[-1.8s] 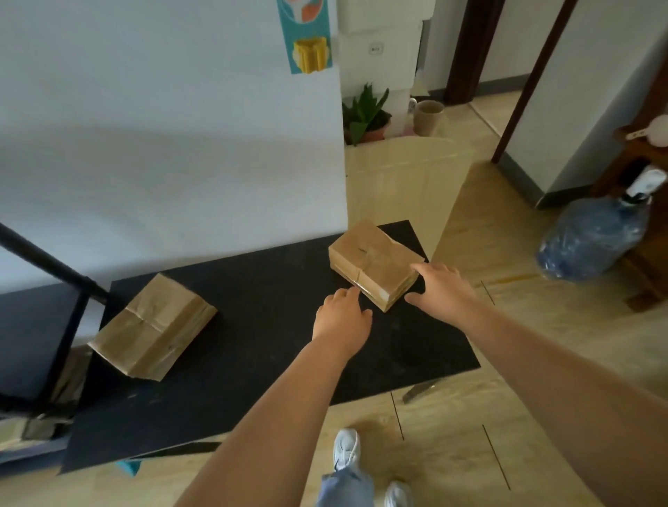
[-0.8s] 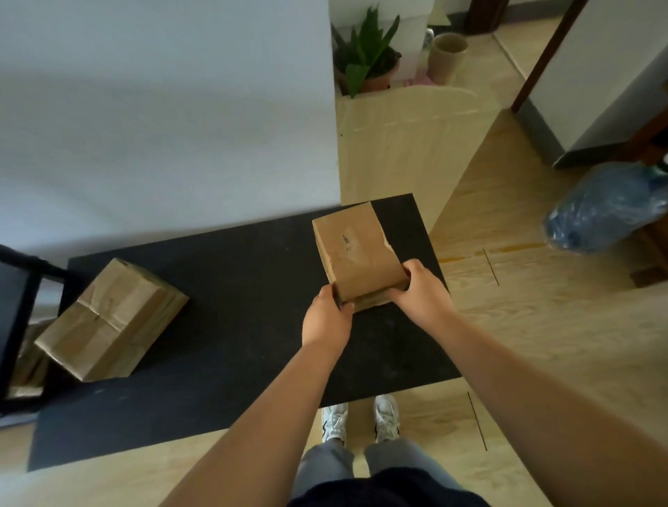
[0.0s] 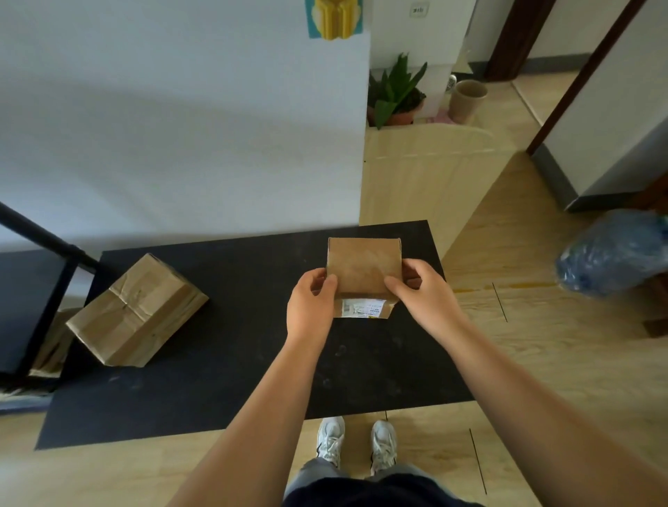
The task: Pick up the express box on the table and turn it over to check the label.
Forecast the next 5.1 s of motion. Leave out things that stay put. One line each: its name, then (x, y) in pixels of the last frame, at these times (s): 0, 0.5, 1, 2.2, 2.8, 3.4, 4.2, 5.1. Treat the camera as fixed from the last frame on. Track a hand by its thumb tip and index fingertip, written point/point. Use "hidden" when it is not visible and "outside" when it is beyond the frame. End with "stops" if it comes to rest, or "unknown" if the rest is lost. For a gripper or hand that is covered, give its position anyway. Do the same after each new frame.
brown cardboard express box: (363, 275) (365, 271) (364, 303) (364, 291) (367, 296) (364, 308) (369, 287) (391, 229)
left hand: (329, 275)/(323, 267) (335, 284)/(335, 280) (325, 297)/(328, 287) (336, 300)/(338, 285) (337, 298)/(330, 282) (347, 312)/(329, 305) (351, 299)/(330, 284) (339, 227)/(323, 223)
right hand: (386, 276)/(399, 257) (389, 286)/(396, 279) (378, 294)/(384, 273) (390, 312)/(388, 301) (393, 308)/(400, 290) (381, 315)/(397, 296) (390, 286)/(401, 278) (457, 218)/(433, 205)

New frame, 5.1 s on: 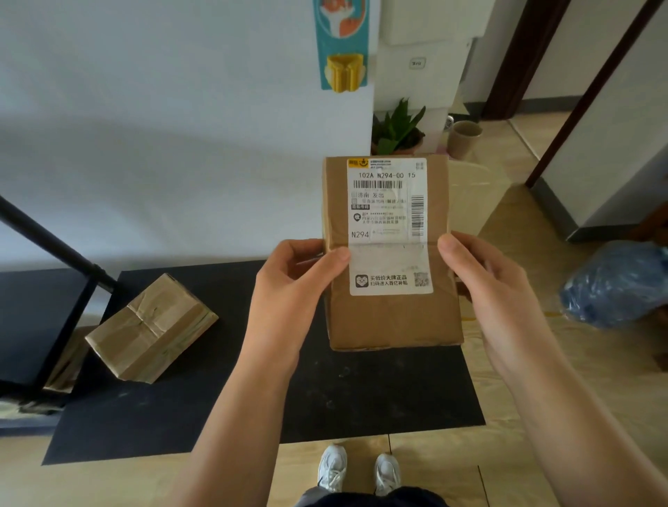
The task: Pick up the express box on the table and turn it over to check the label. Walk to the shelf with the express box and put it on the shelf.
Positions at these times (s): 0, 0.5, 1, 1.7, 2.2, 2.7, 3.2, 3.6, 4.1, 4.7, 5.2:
brown cardboard express box: (390, 252) (397, 244) (399, 248) (268, 347) outside outside outside outside outside outside outside
left hand: (345, 249)/(331, 246) (356, 251)/(334, 215) (362, 252)/(339, 217) (201, 386)/(196, 369) outside outside outside outside outside outside outside
right hand: (446, 242)/(427, 231) (452, 245)/(442, 216) (458, 247)/(445, 224) (278, 371)/(285, 334) outside outside outside outside outside outside outside

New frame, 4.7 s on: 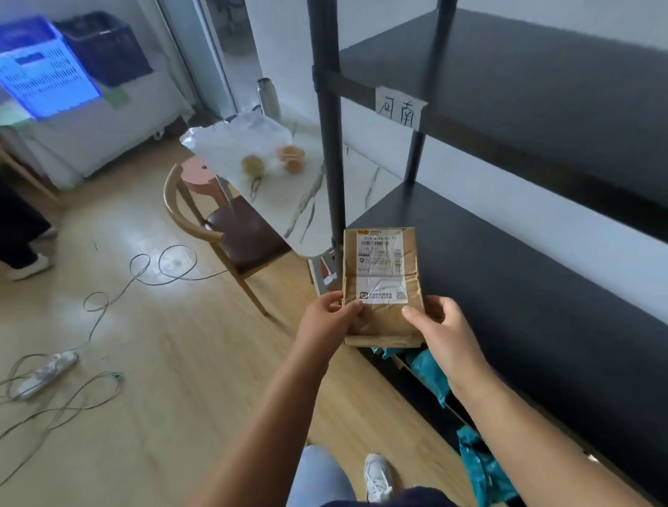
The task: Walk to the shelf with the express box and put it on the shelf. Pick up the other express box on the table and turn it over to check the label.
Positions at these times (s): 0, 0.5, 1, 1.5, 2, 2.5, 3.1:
brown cardboard express box: (382, 285) (390, 259) (404, 249) (415, 226) (414, 228) (414, 228) hidden
left hand: (362, 299)/(350, 295) (359, 254)/(350, 254) (364, 237)/(367, 233) (375, 227)/(378, 218) (424, 267)/(444, 251) outside outside
right hand: (406, 304)/(417, 296) (389, 273)/(400, 273) (395, 263)/(411, 267) (402, 243)/(430, 248) (447, 309)/(459, 309) outside unknown

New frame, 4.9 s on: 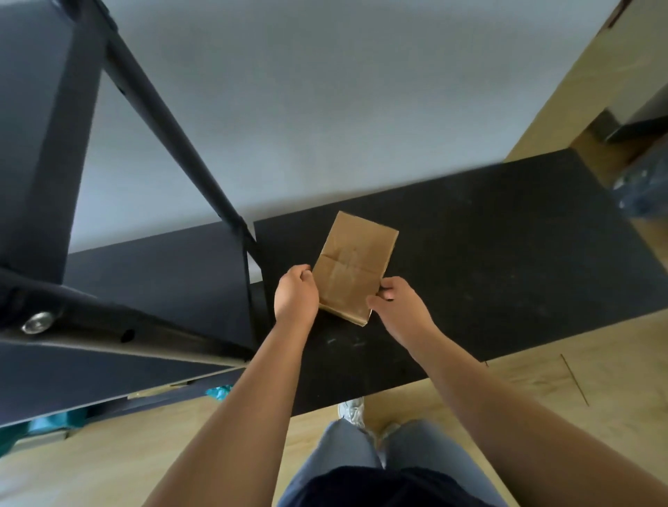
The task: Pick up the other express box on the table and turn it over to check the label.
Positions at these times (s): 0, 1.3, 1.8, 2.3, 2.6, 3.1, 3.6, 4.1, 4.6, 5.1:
brown cardboard express box: (353, 268) (435, 270) (417, 267) (437, 268) (439, 273) (445, 279) (468, 247) (546, 191) (633, 148) (630, 157)
left hand: (302, 269)/(303, 261) (413, 293)/(396, 279) (410, 281)/(411, 269) (425, 292)/(392, 280) (431, 292)/(400, 280) (435, 292)/(415, 288) (453, 269)/(419, 259) (519, 216)/(469, 195) (579, 204)/(524, 151) (587, 195)/(533, 146)
right hand: (369, 294)/(379, 281) (464, 288)/(459, 260) (454, 286)/(446, 260) (478, 269)/(471, 260) (472, 280)/(471, 265) (468, 287)/(471, 275) (496, 255)/(496, 240) (590, 198)/(577, 172) (667, 187)/outside (654, 193)/(658, 143)

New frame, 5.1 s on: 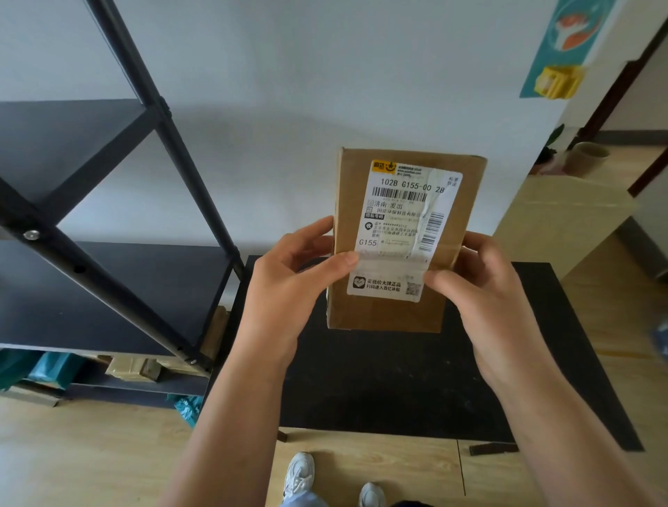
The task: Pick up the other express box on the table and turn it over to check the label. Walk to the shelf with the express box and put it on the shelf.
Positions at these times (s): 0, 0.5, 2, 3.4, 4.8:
brown cardboard express box: (400, 240) (343, 285) outside outside outside
left hand: (350, 253)/(337, 219) (302, 284)/(293, 272) outside outside outside
right hand: (422, 270)/(436, 238) (366, 306)/(378, 271) outside outside outside

